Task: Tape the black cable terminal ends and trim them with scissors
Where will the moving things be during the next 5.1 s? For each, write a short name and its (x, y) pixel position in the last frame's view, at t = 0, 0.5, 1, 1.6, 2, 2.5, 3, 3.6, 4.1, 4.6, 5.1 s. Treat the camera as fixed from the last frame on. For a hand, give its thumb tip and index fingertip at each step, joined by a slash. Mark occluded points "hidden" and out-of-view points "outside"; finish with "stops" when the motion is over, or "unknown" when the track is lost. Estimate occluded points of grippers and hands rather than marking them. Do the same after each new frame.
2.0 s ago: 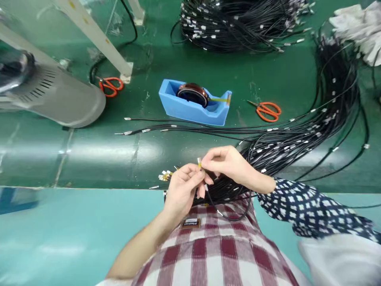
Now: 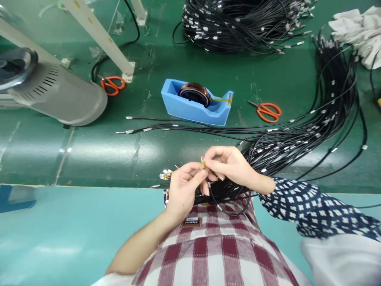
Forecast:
black cable with metal terminal: (210, 191) (210, 189) (209, 189) (210, 190) (210, 192) (211, 192) (211, 187) (210, 185) (209, 187) (199, 171) (206, 175)
piece of amber tape: (203, 164) (201, 163) (200, 161) (203, 164) (202, 167) (207, 169) (206, 161) (207, 165) (202, 160) (197, 155) (192, 150)
left hand: (209, 169)/(207, 169) (208, 168)/(206, 168) (206, 166)/(204, 165) (208, 168)/(209, 169) (206, 170)/(210, 173) (208, 167)/(215, 174) (209, 163)/(210, 170) (216, 167)/(211, 167) (212, 163)/(212, 172) (195, 147)/(196, 150) (189, 147)/(204, 146)
right hand: (203, 164)/(207, 165) (203, 161)/(204, 165) (202, 158)/(200, 164) (205, 161)/(207, 164) (205, 168)/(202, 164) (204, 168)/(201, 167) (209, 150)/(204, 157) (203, 156)/(203, 161) (201, 159)/(198, 160) (196, 179)/(195, 188) (204, 177)/(206, 189)

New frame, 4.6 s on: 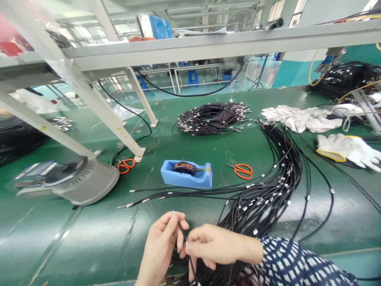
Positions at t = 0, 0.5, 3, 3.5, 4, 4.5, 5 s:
black cable with metal terminal: (186, 240) (191, 244) hidden hidden (207, 235) (203, 239) (203, 243)
right hand: (182, 250)/(183, 264) (189, 246)/(193, 264) (205, 233)/(208, 236) (212, 241)/(205, 233) (205, 218)/(200, 225) (202, 206)/(200, 215) (202, 164)/(206, 168)

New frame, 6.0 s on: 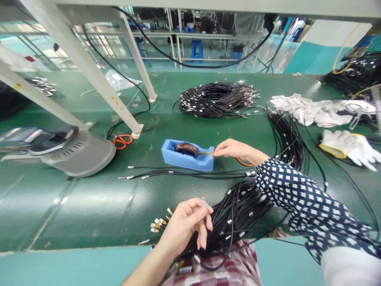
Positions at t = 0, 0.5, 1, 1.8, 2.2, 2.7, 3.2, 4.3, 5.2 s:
black cable with metal terminal: (206, 222) (205, 220) (199, 220) (207, 204) (198, 200) (197, 198) (204, 201) (202, 200) (203, 212)
piece of amber tape: (210, 154) (211, 154) (217, 161) (219, 210) (213, 201) (209, 196) (206, 196) (207, 195) (211, 197)
left hand: (209, 206)/(211, 214) (208, 205)/(210, 213) (203, 203)/(204, 210) (216, 205)/(213, 211) (209, 197)/(207, 203) (209, 193)/(209, 197) (209, 200)/(211, 200) (203, 199)/(208, 200) (203, 198)/(201, 183)
right hand: (214, 155)/(214, 157) (215, 154)/(215, 158) (217, 163)/(217, 165) (223, 205)/(222, 218) (222, 186)/(215, 201) (219, 187)/(210, 199) (213, 199)/(206, 202) (219, 192)/(205, 193) (212, 196)/(213, 201)

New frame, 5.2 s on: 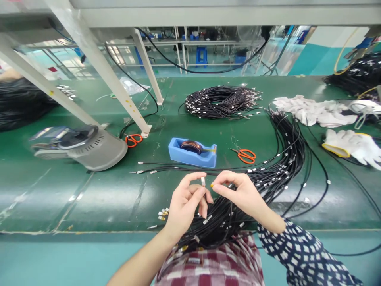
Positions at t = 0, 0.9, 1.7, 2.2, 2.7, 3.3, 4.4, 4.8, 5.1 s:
piece of amber tape: (212, 186) (208, 187) (208, 188) (207, 188) (204, 185) (203, 185) (205, 188) (206, 187) (206, 184)
left hand: (205, 186)/(204, 175) (211, 190)/(210, 177) (211, 190)/(209, 177) (213, 193)/(204, 196) (209, 188)/(202, 193) (207, 188)/(204, 192) (210, 191)/(207, 196) stops
right hand: (213, 185)/(214, 190) (211, 187)/(214, 192) (210, 187)/(213, 192) (209, 187)/(211, 192) (211, 182)/(205, 181) (204, 183)/(205, 188) (206, 188)/(207, 188) (205, 185)/(207, 187) (211, 173)/(209, 178)

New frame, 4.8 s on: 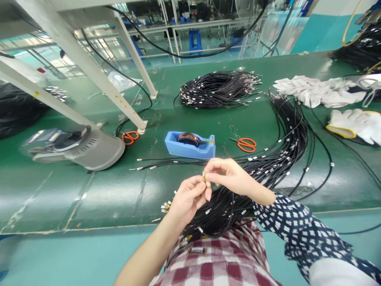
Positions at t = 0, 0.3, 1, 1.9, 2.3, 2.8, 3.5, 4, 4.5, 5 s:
black cable with metal terminal: (176, 163) (176, 163) (208, 163) (199, 188) (219, 200) (214, 206) stops
piece of amber tape: hidden hidden hidden hidden hidden hidden (204, 140) (211, 141) stops
left hand: (208, 180)/(209, 187) (207, 179)/(208, 185) (206, 190)/(205, 201) (186, 171)/(192, 178) (228, 203)/(230, 215) (216, 188)/(219, 196) stops
right hand: (203, 177)/(205, 179) (209, 165)/(207, 170) (211, 165)/(208, 164) (232, 194)/(232, 196) (213, 176)/(214, 181) (212, 147)/(212, 149) (207, 140)/(211, 143) (213, 142)/(217, 145) (215, 142)/(220, 146) (213, 142)/(214, 144)

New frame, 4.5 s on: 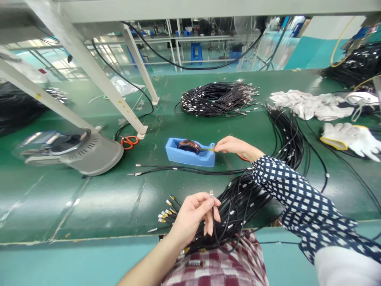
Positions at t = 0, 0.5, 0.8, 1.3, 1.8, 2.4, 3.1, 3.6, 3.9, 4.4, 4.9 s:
black cable with metal terminal: (213, 216) (214, 216) (207, 217) (207, 210) (207, 211) (208, 210) (212, 215) stops
piece of amber tape: (211, 149) (212, 149) (216, 159) (212, 191) (211, 191) (216, 191) (212, 195) (211, 195) (211, 195) (210, 193) (208, 191)
left hand: (216, 197)/(219, 206) (217, 197)/(219, 205) (210, 196)/(213, 204) (212, 191)/(209, 194) (211, 190)/(207, 197) (210, 192)/(209, 187) (216, 199)/(216, 184) (218, 199)/(217, 184) (217, 197)/(216, 184) (218, 200)/(209, 201) (215, 197)/(206, 201)
right hand: (215, 150)/(220, 154) (213, 150)/(214, 152) (214, 157)/(214, 157) (213, 186)/(212, 194) (214, 186)/(212, 196) (216, 190)/(218, 193) (212, 194)/(216, 198) (212, 193)/(216, 198) (211, 193)/(216, 196) (211, 192)/(215, 196) (210, 192)/(211, 190)

